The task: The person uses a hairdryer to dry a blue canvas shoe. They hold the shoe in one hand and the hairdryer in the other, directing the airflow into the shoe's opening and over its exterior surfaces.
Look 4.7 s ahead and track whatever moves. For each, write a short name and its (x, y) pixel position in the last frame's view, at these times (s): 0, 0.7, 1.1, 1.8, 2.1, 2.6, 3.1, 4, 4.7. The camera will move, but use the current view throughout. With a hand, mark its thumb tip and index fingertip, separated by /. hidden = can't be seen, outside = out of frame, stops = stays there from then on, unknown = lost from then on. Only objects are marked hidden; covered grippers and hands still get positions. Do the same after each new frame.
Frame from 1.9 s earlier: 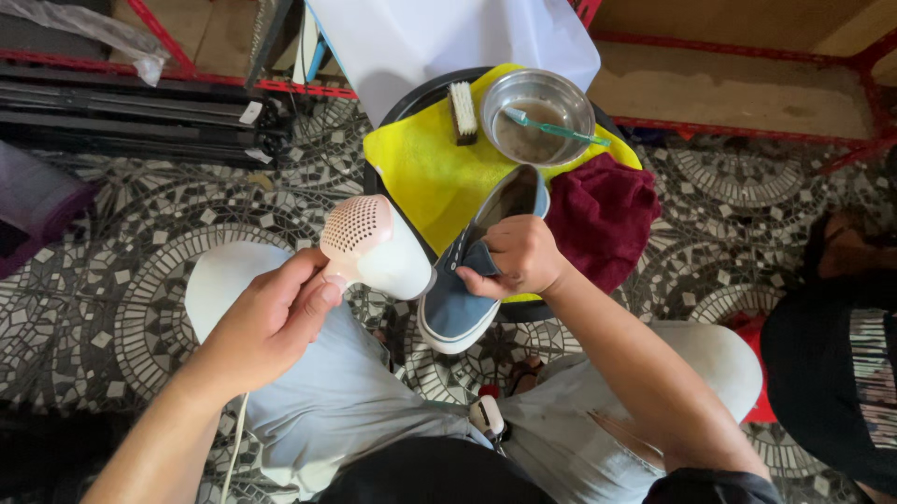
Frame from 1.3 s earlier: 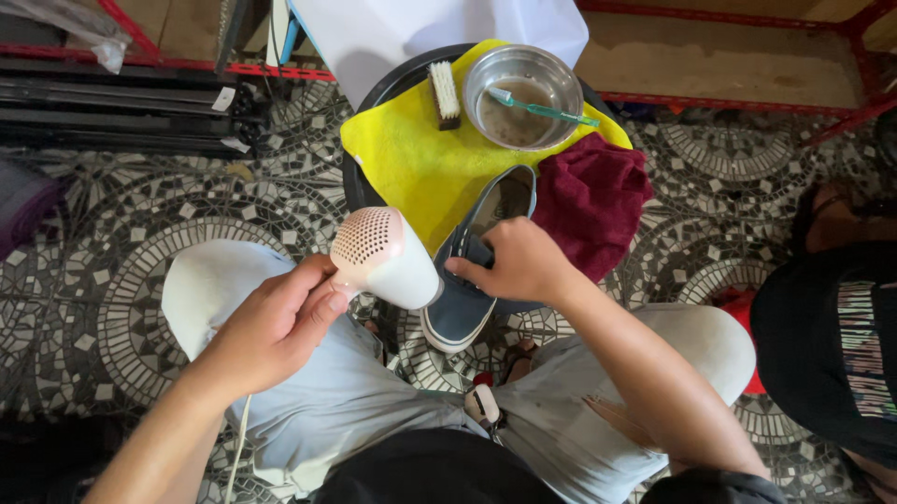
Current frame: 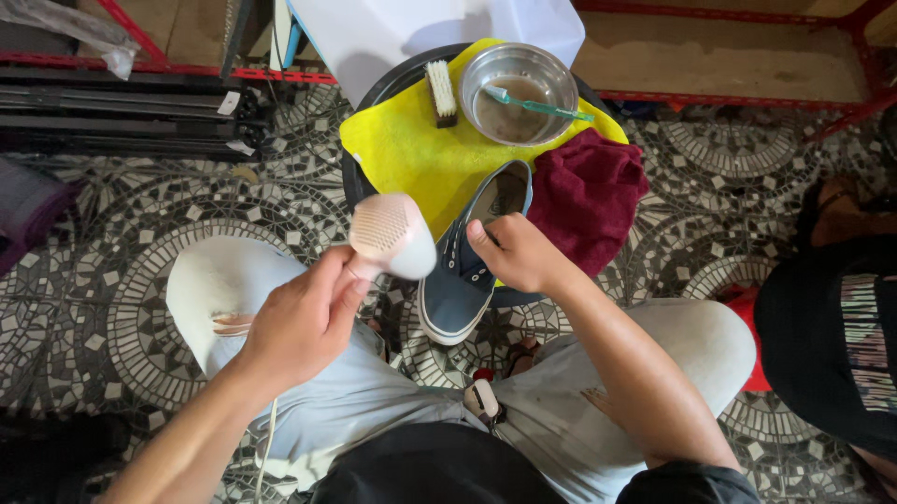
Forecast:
pink and white hairdryer: (388, 239) (385, 236) (390, 241) (389, 240) (403, 260) (372, 229) (379, 258) (418, 280) (416, 273)
blue canvas shoe: (472, 256) (471, 257) (470, 256) (470, 256) (472, 256) (471, 256) (482, 261) (491, 277) (468, 264)
left hand: (362, 284)/(357, 258) (362, 287)/(354, 254) (364, 287)/(359, 256) (359, 277)/(357, 257) (367, 292)/(368, 279) (346, 269)/(343, 251) (345, 293)/(347, 298) (382, 309)/(384, 297) (380, 307)/(380, 291)
right hand: (472, 217)/(507, 261) (480, 209)/(509, 261) (478, 210)/(508, 260) (473, 215)/(507, 260) (472, 216)/(507, 260) (457, 248)/(497, 267) (463, 243)/(493, 262) (472, 271)/(492, 277) (466, 268)/(467, 262)

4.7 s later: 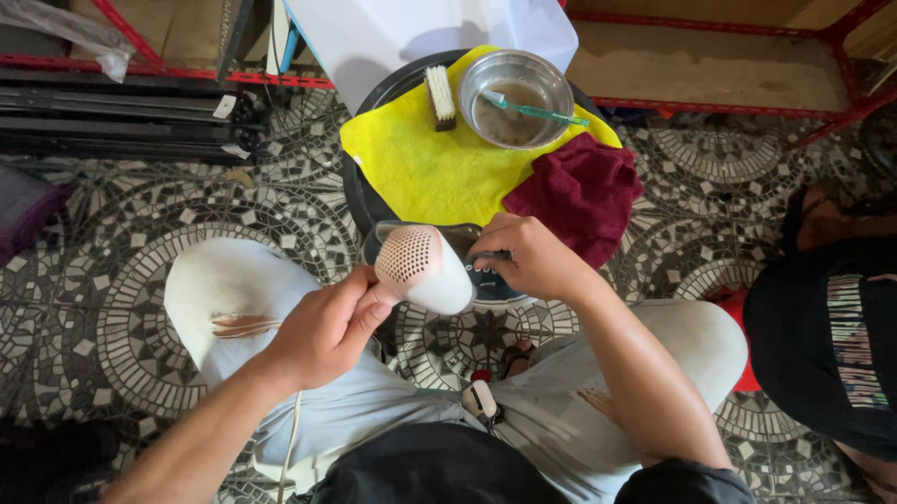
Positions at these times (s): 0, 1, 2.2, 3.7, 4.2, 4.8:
pink and white hairdryer: (419, 272) (352, 322) (290, 320) (286, 302) (290, 300) (326, 304)
blue canvas shoe: (469, 263) (455, 273) stops
left hand: (384, 305)/(383, 290) (345, 374)/(342, 370) (297, 366)/(308, 352) (285, 347)/(301, 343) (288, 347)/(304, 345) (317, 351)/(326, 346)
right hand: (468, 267)/(468, 261) (464, 286)/(464, 267) (457, 278)/(465, 274) (470, 265)/(469, 263) (476, 253)/(481, 261) (477, 253)/(478, 260)

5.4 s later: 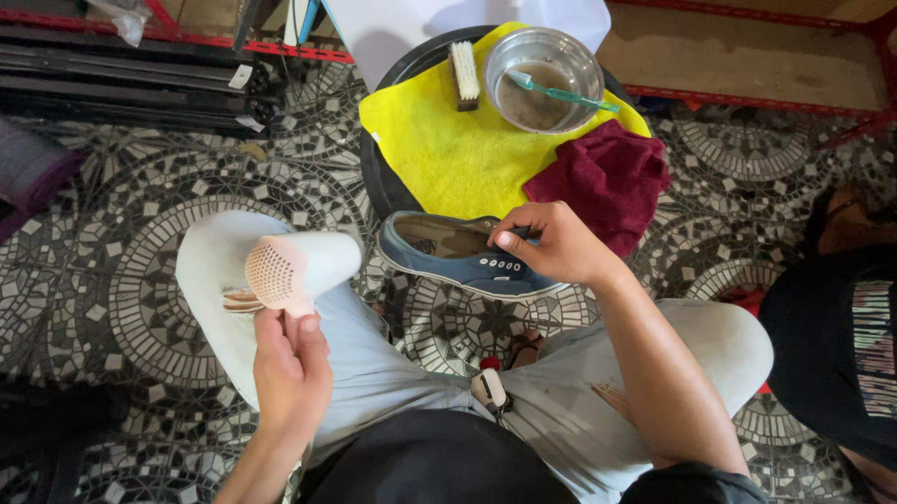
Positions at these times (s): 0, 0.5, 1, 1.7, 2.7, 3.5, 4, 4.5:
pink and white hairdryer: (299, 270) (332, 279) (364, 293) (292, 272) (521, 335) (533, 338) (521, 325) (537, 301)
blue canvas shoe: (469, 256) (472, 258) (474, 258) (474, 258) (477, 256) (471, 259) (441, 222) (432, 219)
left hand: (308, 321)/(297, 312) (320, 329)/(335, 313) (349, 340)/(357, 338) (304, 329)/(305, 327) (449, 419)/(486, 364) (422, 287)/(422, 233) (392, 220)/(384, 202) (374, 221)/(366, 220)
right hand: (494, 238)/(491, 244) (493, 237)/(489, 246) (501, 226)/(507, 239) (506, 217)/(499, 231) (479, 353)/(457, 342) (491, 354)/(480, 344) (489, 347)/(469, 373) (505, 312)/(484, 347)

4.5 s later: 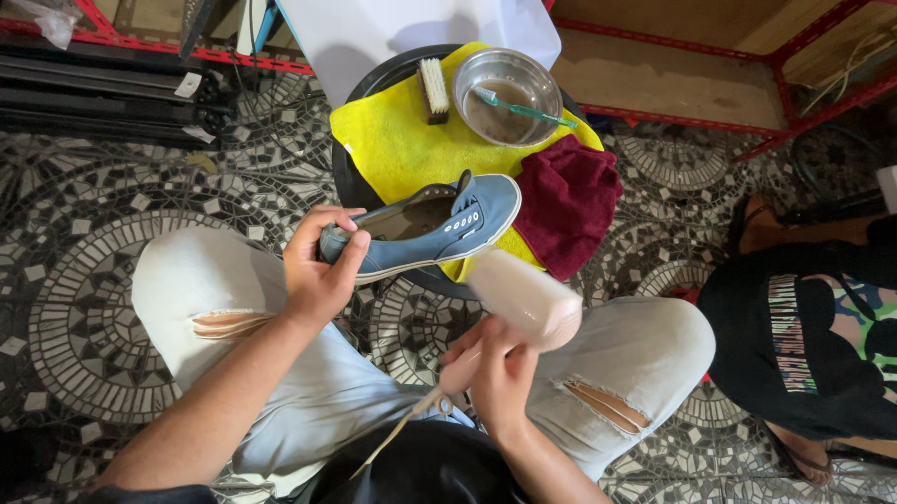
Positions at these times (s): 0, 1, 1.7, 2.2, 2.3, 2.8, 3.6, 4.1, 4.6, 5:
pink and white hairdryer: (521, 304) (467, 318) (493, 306) (518, 297) (537, 291) (482, 316) (478, 313) (520, 290) (502, 272) (476, 273)
blue canvas shoe: (422, 228) (428, 226) (424, 224) (432, 224) (435, 225) (440, 232) (439, 233) (430, 215) (441, 208) (437, 211)
left hand: (361, 231)/(353, 230) (357, 234)/(358, 231) (353, 233)/(354, 231) (355, 240)/(356, 236) (356, 238)/(358, 238) (363, 238)/(364, 238) (359, 238)/(362, 236) (392, 260)/(367, 249) (427, 293)/(400, 268) (427, 293)/(389, 251)
right hand: (492, 316)/(472, 350) (445, 350)/(434, 359) (470, 334)/(458, 352) (501, 317)/(471, 343) (508, 309)/(485, 340) (467, 348)/(446, 367) (458, 343)/(462, 314) (495, 313)/(477, 338) (490, 295)/(481, 314) (479, 296)/(458, 305)

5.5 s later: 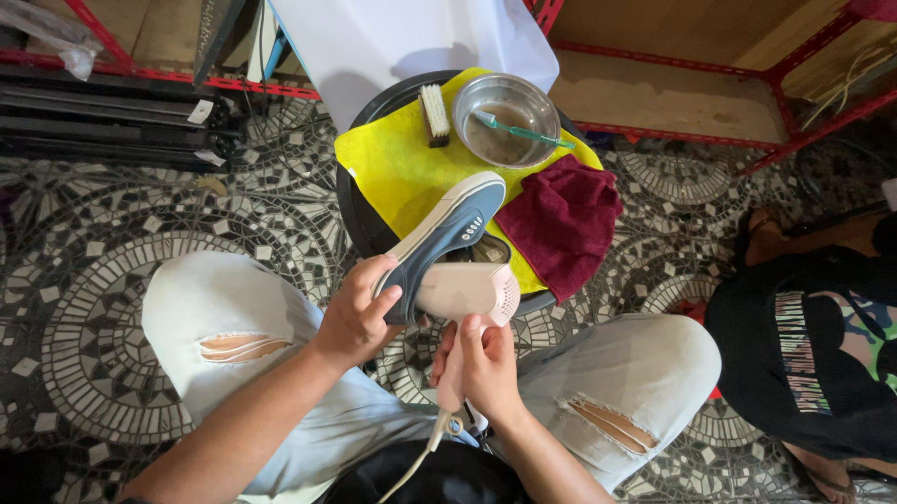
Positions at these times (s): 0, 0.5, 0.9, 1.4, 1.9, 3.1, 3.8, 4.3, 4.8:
pink and white hairdryer: (468, 294) (465, 295) (483, 290) (477, 284) (469, 287) (392, 334) (320, 337) (318, 345) (309, 354)
blue canvas shoe: (439, 238) (440, 239) (444, 238) (435, 239) (431, 246) (426, 248) (424, 251) (425, 245) (428, 245)
left hand: (423, 319)/(395, 289) (417, 307)/(404, 291) (406, 296)/(427, 272) (413, 283)/(401, 271) (409, 315)/(371, 269) (405, 387)/(410, 366) (346, 371)/(339, 414) (344, 375)/(329, 413) (337, 385)/(344, 399)
right hand: (470, 313)/(451, 345) (474, 307)/(447, 343) (480, 304)/(458, 321) (468, 322)/(468, 303) (460, 328)/(467, 306) (385, 403)/(445, 325) (398, 242)/(444, 231) (439, 232)/(434, 236) (495, 206)/(464, 212)

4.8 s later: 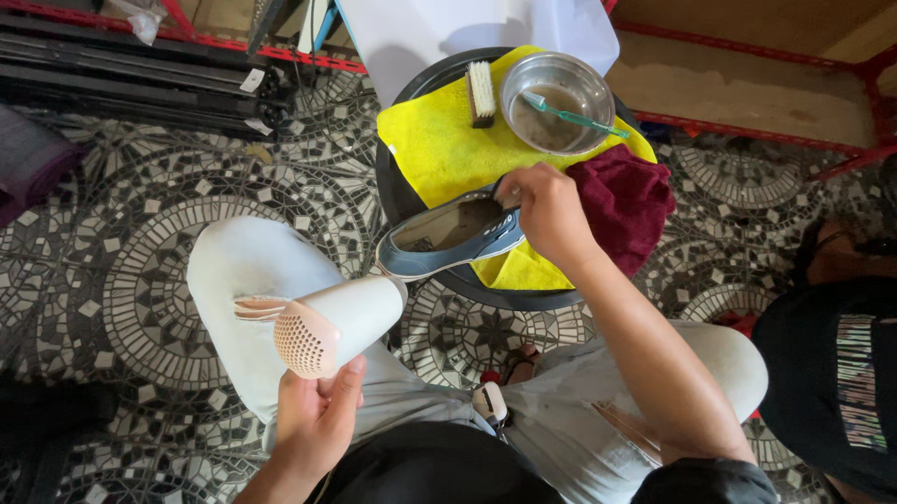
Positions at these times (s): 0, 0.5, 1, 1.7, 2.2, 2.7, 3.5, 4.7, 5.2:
pink and white hairdryer: (335, 328) (332, 329) (342, 327) (330, 325) (361, 313) (361, 296) (379, 302) (385, 302) (371, 289)
blue canvas shoe: (461, 230) (463, 230) (466, 229) (526, 269) (529, 272) (519, 266) stops
left hand: (359, 361)/(365, 375) (357, 362)/(364, 349) (364, 362)/(367, 379) (357, 360)/(334, 414) (375, 353)/(367, 410) (381, 329)/(365, 353) (389, 340)/(387, 373) (388, 349)/(372, 383) (381, 324)/(376, 355)
right hand: (535, 195)/(502, 199) (474, 232)/(464, 219) (431, 257)/(441, 260) (489, 267)/(481, 256) (492, 287)/(475, 266) stops

